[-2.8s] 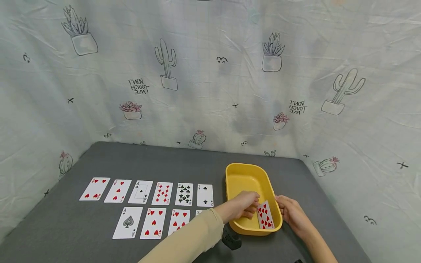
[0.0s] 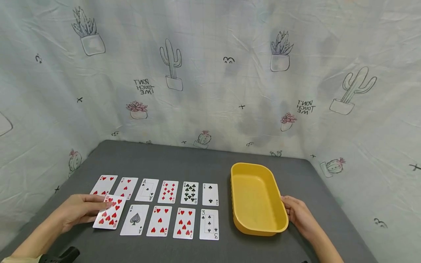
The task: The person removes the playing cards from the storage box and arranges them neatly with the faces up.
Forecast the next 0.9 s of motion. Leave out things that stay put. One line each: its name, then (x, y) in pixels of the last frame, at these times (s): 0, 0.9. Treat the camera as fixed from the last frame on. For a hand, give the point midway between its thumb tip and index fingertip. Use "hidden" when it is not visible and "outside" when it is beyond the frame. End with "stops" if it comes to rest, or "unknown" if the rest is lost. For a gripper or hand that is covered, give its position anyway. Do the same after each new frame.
left hand: (104, 206) (102, 216)

